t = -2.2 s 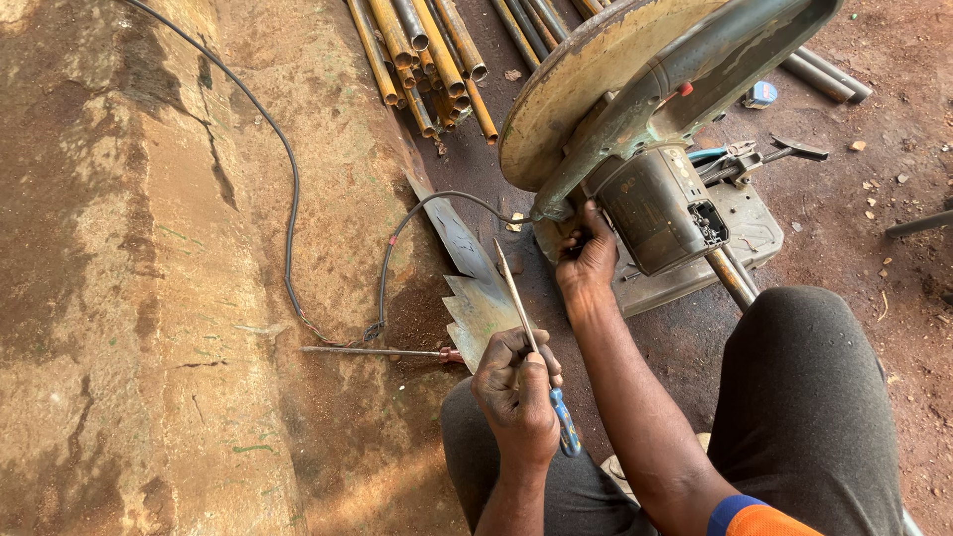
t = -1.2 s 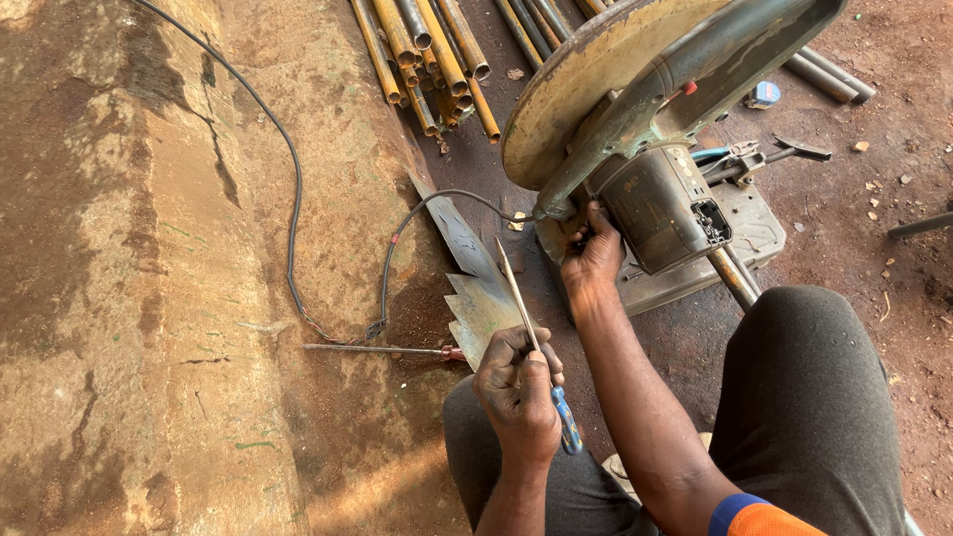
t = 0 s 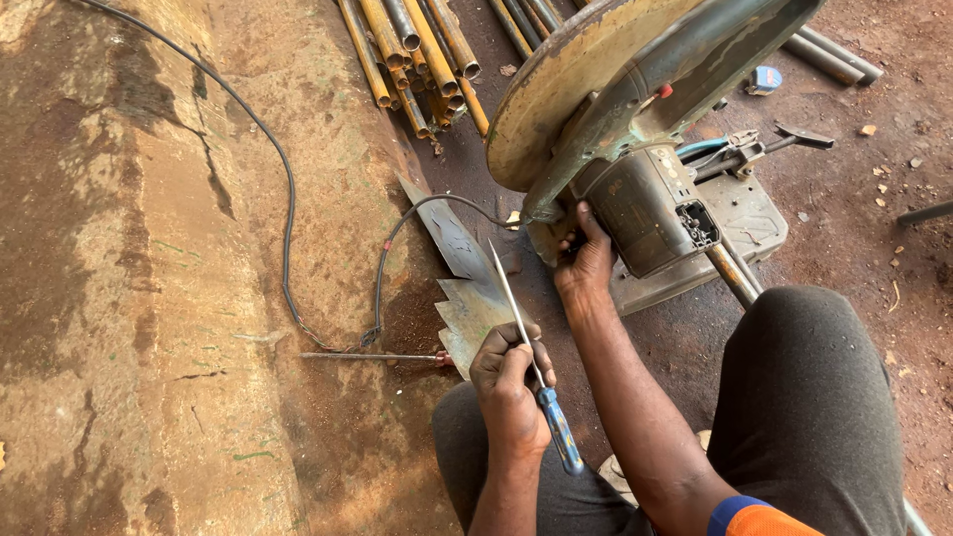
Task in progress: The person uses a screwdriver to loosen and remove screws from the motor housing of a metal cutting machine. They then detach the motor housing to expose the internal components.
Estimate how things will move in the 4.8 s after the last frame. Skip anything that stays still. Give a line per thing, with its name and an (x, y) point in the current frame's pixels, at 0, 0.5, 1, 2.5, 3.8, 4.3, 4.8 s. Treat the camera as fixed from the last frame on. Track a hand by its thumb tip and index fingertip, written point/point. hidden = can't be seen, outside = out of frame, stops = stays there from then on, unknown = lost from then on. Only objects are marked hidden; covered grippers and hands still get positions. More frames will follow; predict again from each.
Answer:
blue-handled screwdriver: (532, 359) (530, 360) (528, 360) (525, 362) (517, 351) (704, 319) (759, 324)
left hand: (529, 348)/(537, 334) (526, 348)/(534, 335) (524, 349)/(533, 336) (520, 351)/(528, 337) (513, 345)/(520, 332) (727, 325)/(731, 313) (706, 364)/(673, 342)
right hand: (585, 209)/(587, 212) (587, 205)/(584, 214) (579, 209)/(583, 214) (578, 211)/(585, 214) (641, 271)/(637, 274) (745, 426)/(746, 366) (784, 356)/(769, 342)

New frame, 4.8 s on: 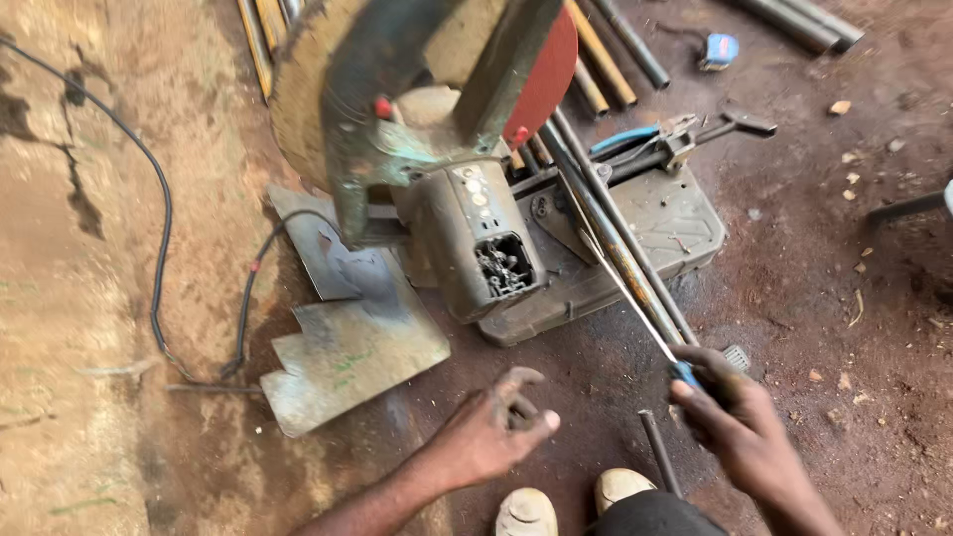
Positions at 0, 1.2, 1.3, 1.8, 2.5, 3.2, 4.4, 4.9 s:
blue-handled screwdriver: (658, 339) (711, 269) (712, 268) (602, 287) (501, 289) (495, 292) (484, 309) (495, 308)
left hand: (553, 426)/(536, 381) (570, 370)/(569, 373) (568, 351)/(567, 351) (481, 284)/(476, 252) (469, 273)/(475, 256) (466, 277)/(459, 260) (464, 296)/(485, 287) (486, 303)/(501, 286)
right hand: (679, 389)/(674, 360) (709, 313)/(705, 285) (710, 315)/(706, 285) (618, 324)/(605, 297) (523, 322)/(514, 286) (517, 327)/(510, 287) (496, 321)/(485, 322) (509, 322)/(505, 355)

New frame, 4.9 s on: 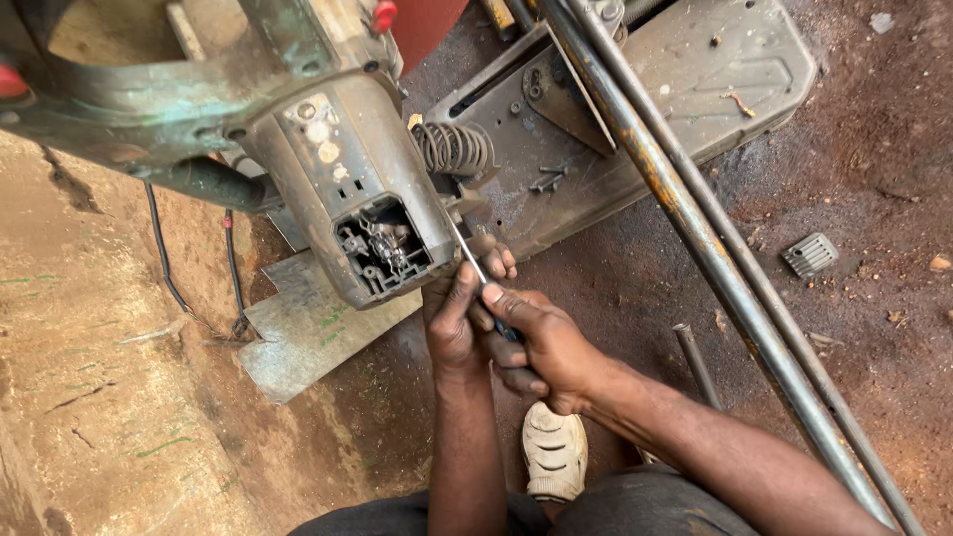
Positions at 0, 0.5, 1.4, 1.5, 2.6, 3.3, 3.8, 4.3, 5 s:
blue-handled screwdriver: (478, 271) (458, 254) (499, 302) (495, 307) (498, 290) (504, 283) (486, 280) (466, 269) (475, 272)
left hand: (465, 266)/(487, 243) (458, 264)/(482, 250) (481, 264)/(500, 268) (478, 269)/(500, 273) (470, 274)/(480, 255) (482, 262)/(500, 268) (474, 262)/(489, 268) (461, 262)/(470, 260) (465, 269)/(476, 265)
right hand: (498, 287)/(490, 327) (478, 286)/(481, 308) (508, 288)/(498, 324) (507, 287)/(500, 317) (491, 302)/(511, 281) (509, 297)/(528, 304) (491, 309)/(503, 283) (483, 313)/(500, 292) (487, 293)/(493, 307)

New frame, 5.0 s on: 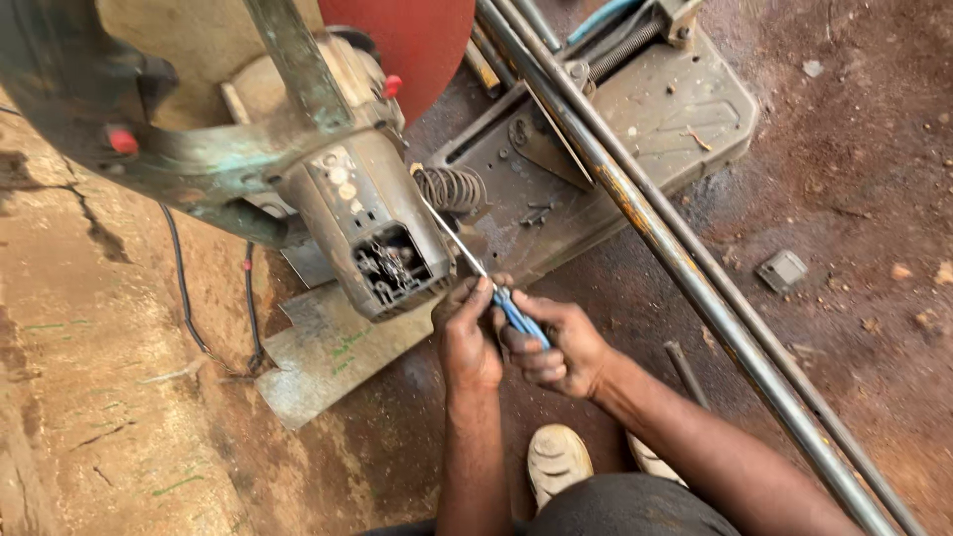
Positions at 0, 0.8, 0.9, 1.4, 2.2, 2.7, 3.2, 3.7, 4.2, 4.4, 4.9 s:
left hand: (483, 281)/(492, 277) (495, 277)/(504, 279) (489, 274)/(502, 276) (501, 273)/(505, 273) (497, 284)/(499, 285) (495, 281)/(500, 288) (499, 283)/(505, 286) (502, 281)/(509, 286) (497, 282)/(509, 288) (497, 281)/(503, 280) (484, 276)/(497, 277)
right hand: (502, 303)/(507, 318) (512, 312)/(533, 307) (508, 308)/(516, 305) (513, 317)/(518, 309) (504, 321)/(518, 325) (502, 310)/(515, 330) (509, 311)/(519, 329) (515, 302)/(523, 323) (512, 320)/(511, 326) (514, 324)/(524, 318) (511, 334)/(524, 335)

